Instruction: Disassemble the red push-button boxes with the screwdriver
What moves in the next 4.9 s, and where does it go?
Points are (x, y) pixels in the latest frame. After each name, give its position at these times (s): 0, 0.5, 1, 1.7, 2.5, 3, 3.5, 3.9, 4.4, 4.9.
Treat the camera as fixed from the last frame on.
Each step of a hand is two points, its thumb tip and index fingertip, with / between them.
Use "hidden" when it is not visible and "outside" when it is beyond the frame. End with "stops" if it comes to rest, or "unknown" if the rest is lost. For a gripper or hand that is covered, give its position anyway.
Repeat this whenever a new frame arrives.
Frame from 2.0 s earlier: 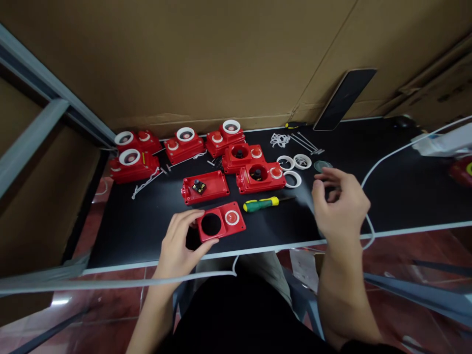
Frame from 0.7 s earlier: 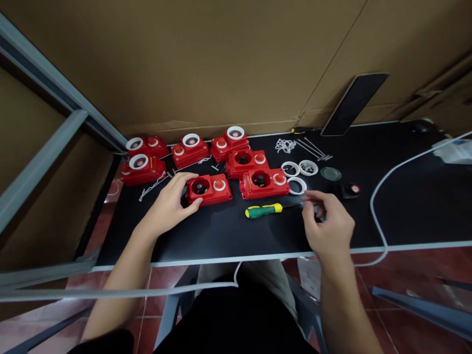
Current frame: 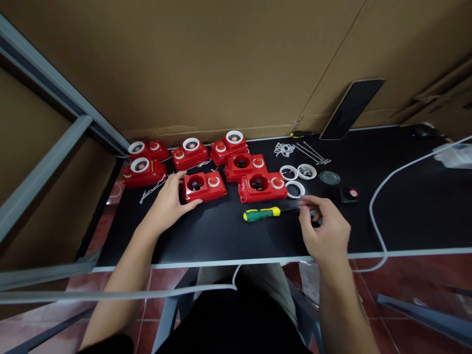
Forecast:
red box lid with round opening: (204, 183) (209, 174) (209, 173) (209, 172) (214, 167) stops
red box base: (206, 195) (211, 187) (211, 186) (210, 185) (216, 180) stops
red push-button box with white ring: (229, 148) (229, 148) (229, 148) (225, 149) (290, 121) (280, 46) (204, 167) (191, 211) (197, 206) (197, 206)
left hand: (199, 199)/(189, 174) (204, 190)/(196, 167) (206, 188)/(197, 168) (206, 188)/(198, 167) (210, 182)/(201, 162) (210, 182)/(200, 158) (183, 185)/(173, 158) (195, 228)/(183, 194) (188, 220)/(180, 196) (187, 218)/(179, 194)
right hand: (303, 208)/(299, 199) (301, 209)/(297, 200) (305, 204)/(297, 200) (229, 162)/(218, 149) (283, 148)/(293, 128) (264, 93)/(270, 57) (209, 185)/(210, 155) (192, 221)/(186, 206) (265, 145)/(253, 144) (258, 145)/(258, 148)

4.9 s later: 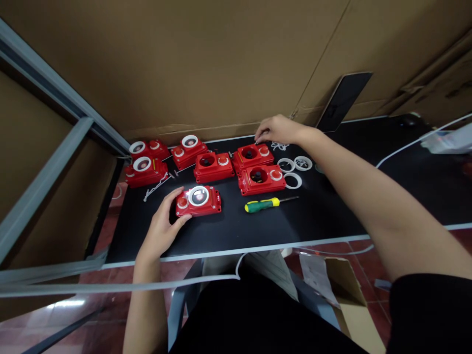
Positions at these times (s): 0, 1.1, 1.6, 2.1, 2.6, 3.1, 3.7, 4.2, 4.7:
red push-button box with white ring: (199, 202) (196, 198) (192, 200) (189, 198) (192, 200) (193, 202) (193, 203) (190, 197) (188, 196)
small metal hammer on white string: (257, 141) (232, 186) (222, 206) (216, 204) (216, 204) (220, 204) (220, 204) (221, 204) (227, 206)
left hand: (191, 213)/(182, 190) (189, 210)/(179, 190) (187, 214)/(171, 191) (184, 216)/(165, 195) (185, 218)/(168, 195) (187, 219)/(169, 198) (187, 219)/(169, 198) (185, 213)/(171, 197) (175, 216)/(163, 197)
right hand: (255, 140)/(256, 143) (224, 154)/(229, 156) (234, 196)/(227, 195) (222, 201)/(221, 196) (220, 203)/(224, 198) (217, 206)/(225, 200) (218, 203)/(224, 201) (243, 199)/(240, 201) (244, 209)/(242, 203)

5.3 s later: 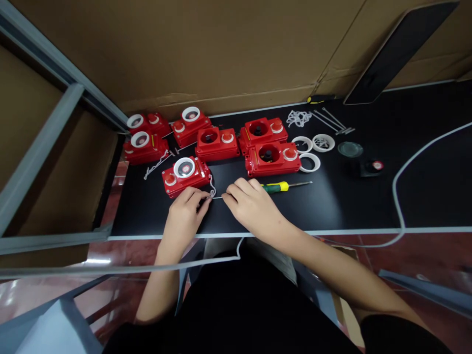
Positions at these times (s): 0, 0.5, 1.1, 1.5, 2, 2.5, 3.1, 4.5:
small metal hammer on white string: (217, 197) (223, 201) (217, 199) (216, 199) (217, 200) (216, 204) (219, 204) (220, 206)
left hand: (208, 200)/(211, 198) (207, 201)/(210, 203) (211, 200)/(211, 202) (211, 202)/(210, 198) (216, 202)/(216, 205) (213, 207)/(214, 209) (213, 209)/(212, 210) (213, 212)/(213, 213)
right hand: (227, 196)/(227, 200) (244, 206)/(237, 208) (218, 203)/(217, 198) (219, 200)/(217, 202) (217, 203)/(218, 205) (218, 209)/(216, 209) (226, 211)/(221, 203) (230, 209)/(227, 212)

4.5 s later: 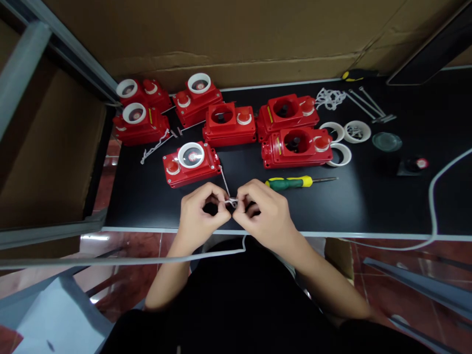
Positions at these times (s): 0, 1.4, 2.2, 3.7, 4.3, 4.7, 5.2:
left hand: (222, 206)/(223, 207) (237, 204)/(232, 202) (226, 205)/(224, 210) (232, 208)/(230, 211) (231, 208)/(230, 214) (231, 209)/(228, 217) (232, 207)/(227, 217)
right hand: (242, 203)/(240, 208) (237, 197)/(238, 199) (241, 193)/(244, 193) (239, 201)/(234, 206) (237, 204)/(237, 209) (236, 204)/(234, 210) (230, 203)/(232, 210)

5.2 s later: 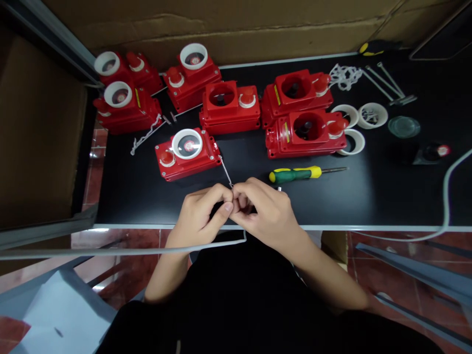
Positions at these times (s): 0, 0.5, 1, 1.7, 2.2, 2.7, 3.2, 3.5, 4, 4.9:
left hand: (234, 202)/(229, 212) (226, 200)/(225, 210) (231, 201)/(230, 201) (232, 202)/(230, 207) (223, 198)/(222, 202) (223, 199)/(223, 200) (227, 201)/(228, 206) (224, 200)/(226, 203) (227, 204)/(228, 205) (217, 191)/(220, 184)
right hand: (231, 197)/(234, 205) (238, 199)/(237, 207) (235, 201)/(234, 207) (233, 211)/(234, 211) (231, 204)/(234, 207) (229, 202)/(230, 205) (232, 206)/(236, 210) (231, 204)/(233, 207) (232, 200)/(232, 206) (247, 187)/(241, 185)

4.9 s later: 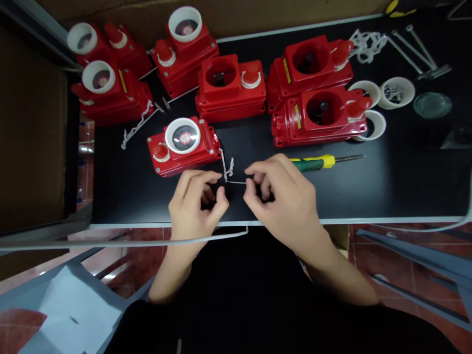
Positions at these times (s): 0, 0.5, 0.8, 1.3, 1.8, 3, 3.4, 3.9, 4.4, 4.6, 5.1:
small metal hammer on white string: (235, 181) (234, 179) (235, 180) (239, 184) (234, 187) (233, 188) (231, 189) (232, 190) (239, 186) (245, 187) (243, 192)
left hand: (218, 186)/(222, 179) (225, 183)/(227, 178) (233, 183)/(236, 178) (236, 185)/(236, 187) (231, 187)/(234, 191) (231, 191)/(233, 192) (227, 193)/(229, 197) (218, 193)/(219, 197) (216, 198)/(208, 209) (227, 209)/(221, 218) (223, 188)/(243, 179)
right hand: (252, 181)/(245, 179) (241, 172)/(235, 176) (243, 179)/(238, 179) (243, 182)/(240, 181) (241, 190)/(234, 190) (242, 190)/(239, 196) (235, 196)/(235, 202) (248, 188)/(239, 196) (259, 186)/(255, 195) (265, 189)/(262, 195) (263, 189)/(255, 192)

